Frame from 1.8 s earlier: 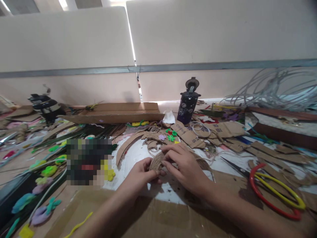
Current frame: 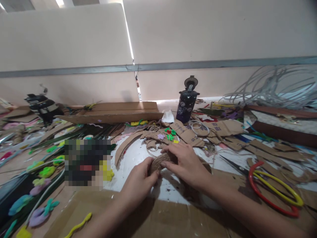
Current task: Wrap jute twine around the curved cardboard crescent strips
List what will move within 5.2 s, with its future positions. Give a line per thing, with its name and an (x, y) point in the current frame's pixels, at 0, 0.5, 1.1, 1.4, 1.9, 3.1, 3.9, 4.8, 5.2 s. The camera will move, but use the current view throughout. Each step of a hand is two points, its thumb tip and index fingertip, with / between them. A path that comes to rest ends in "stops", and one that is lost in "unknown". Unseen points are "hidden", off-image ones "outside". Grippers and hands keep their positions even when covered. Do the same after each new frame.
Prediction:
twine-covered cardboard crescent strip: (163, 159) (163, 160) (163, 159) (164, 159) (164, 160) (162, 162) (162, 163) (161, 164) (160, 166)
right hand: (164, 162)/(162, 154) (164, 162)/(163, 156) (163, 162)/(163, 154) (164, 162)/(163, 155) (163, 164)/(163, 156) (163, 166)/(160, 159) (165, 166)/(159, 159) (166, 167)/(157, 160) (165, 169)/(157, 162)

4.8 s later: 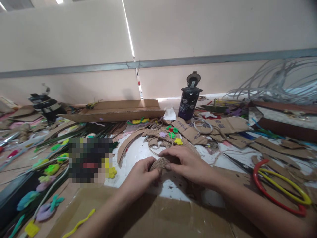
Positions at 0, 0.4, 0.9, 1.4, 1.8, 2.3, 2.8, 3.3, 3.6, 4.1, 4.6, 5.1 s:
left hand: (161, 171)/(160, 173) (161, 171)/(160, 174) (164, 170)/(162, 172) (165, 167)/(162, 172) (166, 167)/(163, 169) (166, 166)/(163, 170) (168, 167)/(165, 172) (170, 167)/(165, 173) (168, 163)/(162, 170) (170, 168)/(161, 173) stops
right hand: (168, 165)/(159, 158) (167, 166)/(159, 159) (167, 167)/(158, 161) (170, 162)/(162, 156) (169, 161)/(161, 156) (170, 164)/(163, 161) (169, 163)/(167, 163) (168, 161)/(168, 164) (167, 157)/(166, 160) (169, 152)/(169, 156) (169, 151)/(169, 155) (167, 159)/(166, 162)

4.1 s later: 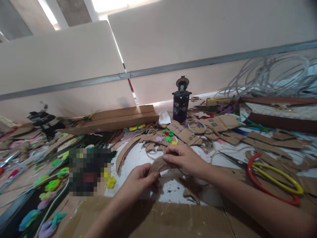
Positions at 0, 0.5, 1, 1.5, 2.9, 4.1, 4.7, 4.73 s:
twine-covered cardboard crescent strip: (162, 163) (163, 162) (162, 168) (163, 168) (162, 171) stops
left hand: (165, 172)/(158, 178) (164, 171)/(159, 176) (165, 171)/(160, 173) (165, 173)/(161, 175) (164, 173)/(164, 174) stops
right hand: (165, 157)/(165, 160) (165, 156)/(166, 159) (163, 164)/(163, 166) (167, 173)/(158, 166) (167, 175)/(158, 169) (169, 177)/(157, 170) stops

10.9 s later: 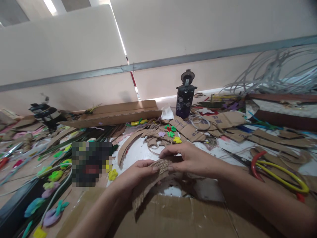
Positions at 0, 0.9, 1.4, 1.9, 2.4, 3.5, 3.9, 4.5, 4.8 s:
twine-covered cardboard crescent strip: (163, 168) (161, 169) (162, 168) (158, 163) (156, 160) (157, 165) stops
left hand: (161, 169)/(164, 168) (161, 169)/(163, 167) (161, 169)/(164, 166) (162, 167)/(159, 164) (161, 166)/(161, 162) (166, 173)/(164, 171) (165, 173)/(163, 170) (162, 168)/(163, 167) (163, 167)/(164, 165)
right hand: (170, 168)/(161, 161) (169, 162)/(163, 160) (171, 168)/(161, 161) (167, 161)/(162, 159) (167, 157)/(166, 159) (167, 166)/(163, 157) (169, 166)/(162, 157) (168, 157)/(166, 160) (168, 157)/(167, 160)

